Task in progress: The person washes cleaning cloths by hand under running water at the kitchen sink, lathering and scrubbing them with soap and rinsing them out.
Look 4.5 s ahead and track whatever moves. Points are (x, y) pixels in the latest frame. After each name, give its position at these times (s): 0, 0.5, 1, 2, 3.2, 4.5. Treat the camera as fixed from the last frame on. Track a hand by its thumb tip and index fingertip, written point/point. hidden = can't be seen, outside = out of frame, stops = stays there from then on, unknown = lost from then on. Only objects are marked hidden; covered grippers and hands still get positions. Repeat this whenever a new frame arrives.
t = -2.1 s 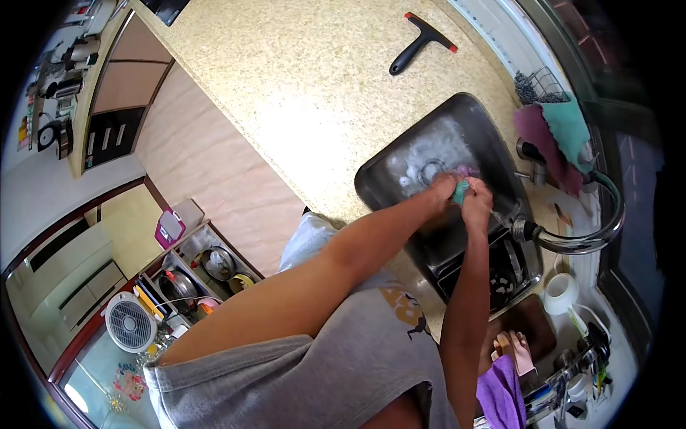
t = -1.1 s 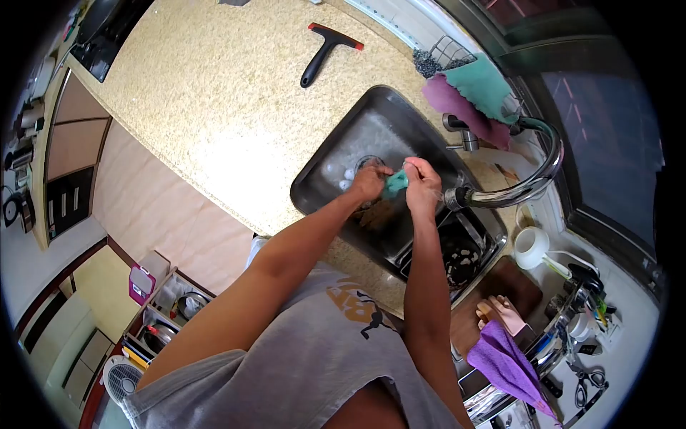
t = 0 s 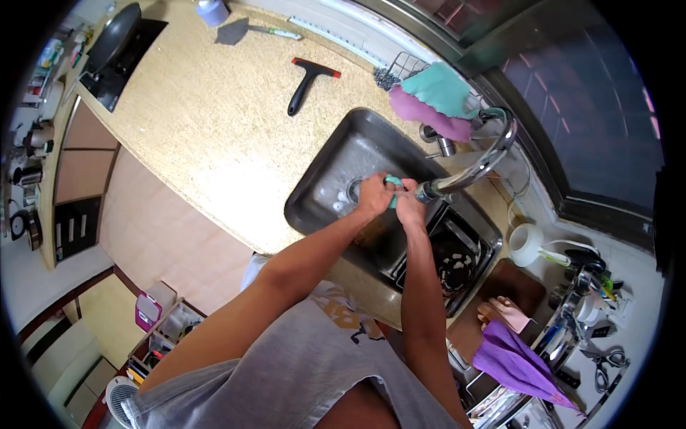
left hand: (391, 183)/(388, 179) (393, 195)/(391, 192) (388, 185)/(387, 180) (376, 165)/(385, 173) (382, 167)/(392, 176) (381, 166)/(378, 165)
right hand: (397, 186)/(400, 182) (401, 197)/(401, 194) (397, 192)/(396, 190) (390, 175)/(395, 164) (389, 165)/(388, 174) (391, 185)/(393, 173)

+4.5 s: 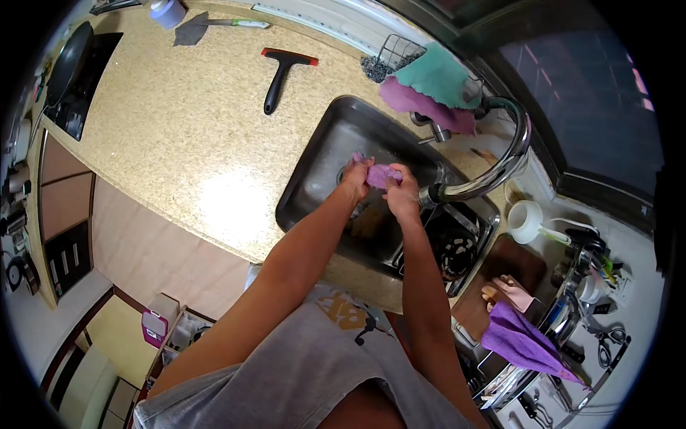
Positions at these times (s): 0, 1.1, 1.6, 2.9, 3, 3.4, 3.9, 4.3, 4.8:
teal and purple two-sided cleaning cloth: (379, 175) hidden (379, 181) hidden hidden (372, 180) (372, 188) (382, 193) (383, 186)
left hand: (372, 157)/(368, 155) (372, 163)/(379, 168) (374, 160)/(381, 168) (371, 161)/(380, 166) (369, 160)/(377, 166) (365, 164)/(365, 162) (364, 165)/(366, 160) (380, 174)/(383, 170) (379, 182)/(383, 180)
right hand: (386, 180)/(387, 166) (372, 164)/(373, 170) (387, 155)/(392, 163) (373, 160)/(376, 167) (365, 164)/(368, 170) (377, 170)/(381, 164) (383, 172)/(386, 177) (392, 173)/(394, 172) (395, 192)/(396, 183)

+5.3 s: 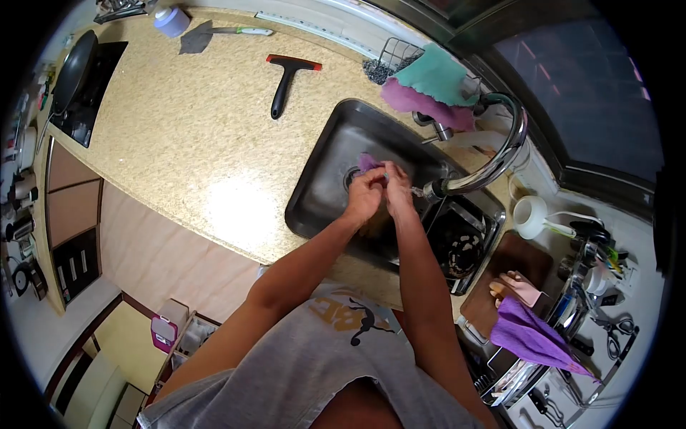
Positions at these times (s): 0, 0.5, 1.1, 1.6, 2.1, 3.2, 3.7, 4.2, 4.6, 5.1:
teal and purple two-sided cleaning cloth: (371, 165) (379, 179) hidden hidden (378, 171) (383, 176) (379, 171) (381, 188) (384, 177) (385, 178)
left hand: (378, 183)/(386, 173) (378, 158)/(384, 166) (375, 160)/(384, 168) (373, 165)/(381, 172) (365, 158)/(374, 163) (382, 159)/(388, 164) (376, 161)/(382, 169) (376, 162)/(385, 170) (368, 161)/(377, 169) (385, 159)/(391, 169)
right hand: (388, 161)/(381, 161) (364, 189)/(364, 190) (377, 163)/(377, 170) (374, 159)/(375, 171) (381, 169)/(383, 162) (369, 185)/(371, 186) (373, 169)/(373, 175) (388, 154)/(389, 161) (387, 170)/(392, 163) (371, 185)/(373, 190)

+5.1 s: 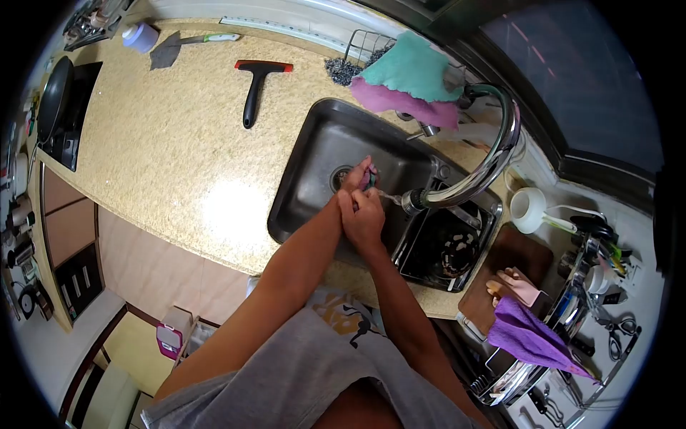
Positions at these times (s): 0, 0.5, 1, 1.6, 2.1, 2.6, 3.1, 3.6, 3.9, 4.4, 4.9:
teal and purple two-sided cleaning cloth: (370, 179) (368, 179) (367, 179) (376, 203) (393, 201) (349, 170) (360, 189) (365, 186) (367, 184) (371, 181) (364, 178)
left hand: (369, 159)/(375, 169) (366, 164)/(374, 174) (361, 160)/(368, 153) (365, 193)/(370, 182) (380, 197)/(390, 189) (364, 191)/(363, 165) (361, 162)/(367, 169) (362, 158)/(372, 164) (366, 165)/(375, 172) (362, 166)/(367, 172) (352, 163)/(357, 168)
right hand: (350, 192)/(354, 196) (358, 168)/(366, 173) (371, 181)/(372, 173) (391, 183)/(389, 178) (402, 199)/(406, 187) (369, 172)/(365, 170) (364, 187)/(364, 178) (366, 162)/(366, 168) (366, 164)/(369, 172) (377, 157)/(382, 162) (366, 178)/(366, 167)

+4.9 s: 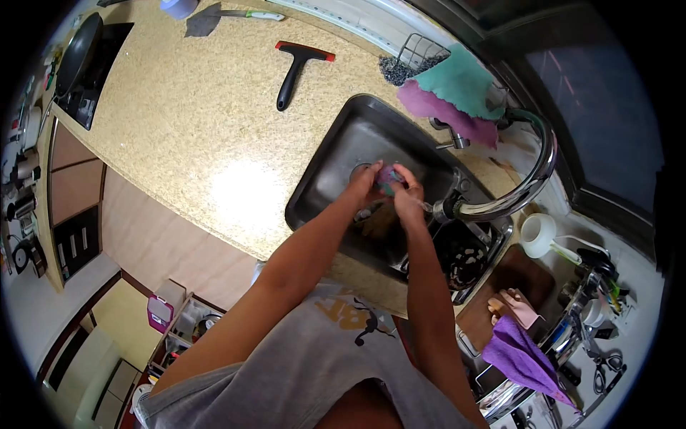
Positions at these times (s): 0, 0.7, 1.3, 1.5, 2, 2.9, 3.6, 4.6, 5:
teal and purple two-sided cleaning cloth: (389, 179) (390, 181) (391, 182) (393, 186) (386, 196) (400, 194) (388, 192) stops
left hand: (380, 163)/(384, 168) (390, 161)/(397, 166) (384, 161)/(387, 172) (382, 178)/(384, 178) (377, 190)/(380, 181) (392, 195)/(391, 184) (375, 171)/(379, 175) (388, 167)/(397, 179) (384, 166)/(391, 175)
right hand: (392, 179)/(393, 169) (394, 164)/(391, 171) (391, 180)/(397, 175) (406, 180)/(407, 175) (400, 191)/(399, 182) (408, 196)/(411, 186) (400, 185)/(404, 176) (388, 166)/(386, 175) (398, 158)/(395, 169)

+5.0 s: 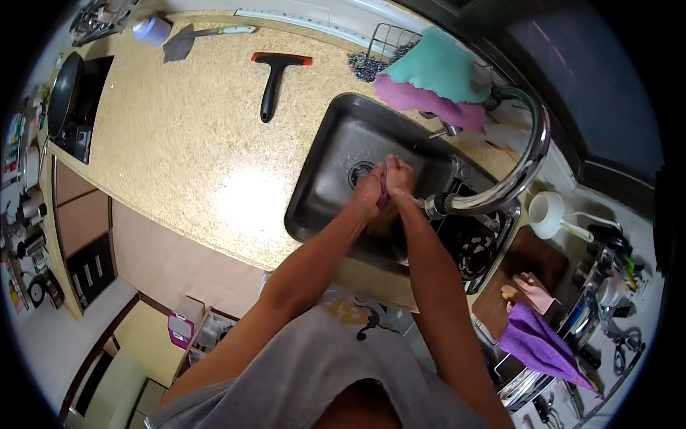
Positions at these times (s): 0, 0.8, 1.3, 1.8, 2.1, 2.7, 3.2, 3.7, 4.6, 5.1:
teal and purple two-sided cleaning cloth: (384, 193) (379, 185) (379, 183) (380, 182) (383, 180) (389, 180) (393, 180) (386, 190) (377, 187) (385, 180)
left hand: (377, 163)/(386, 171) (381, 161)/(389, 171) (383, 161)/(391, 166) (374, 160)/(382, 167) (364, 166)/(372, 170) (388, 161)/(397, 168) (391, 167)/(395, 176) (375, 177)/(377, 175) (368, 180)/(369, 173) (373, 184)/(377, 175)
right hand: (390, 154)/(389, 165) (387, 182)/(387, 171) (387, 159)/(390, 169) (388, 167)/(398, 158) (396, 173)/(398, 163) (395, 158)/(396, 170) (403, 163)/(406, 167) (398, 183)/(399, 178) (388, 179)/(397, 173) (387, 189)/(392, 182)

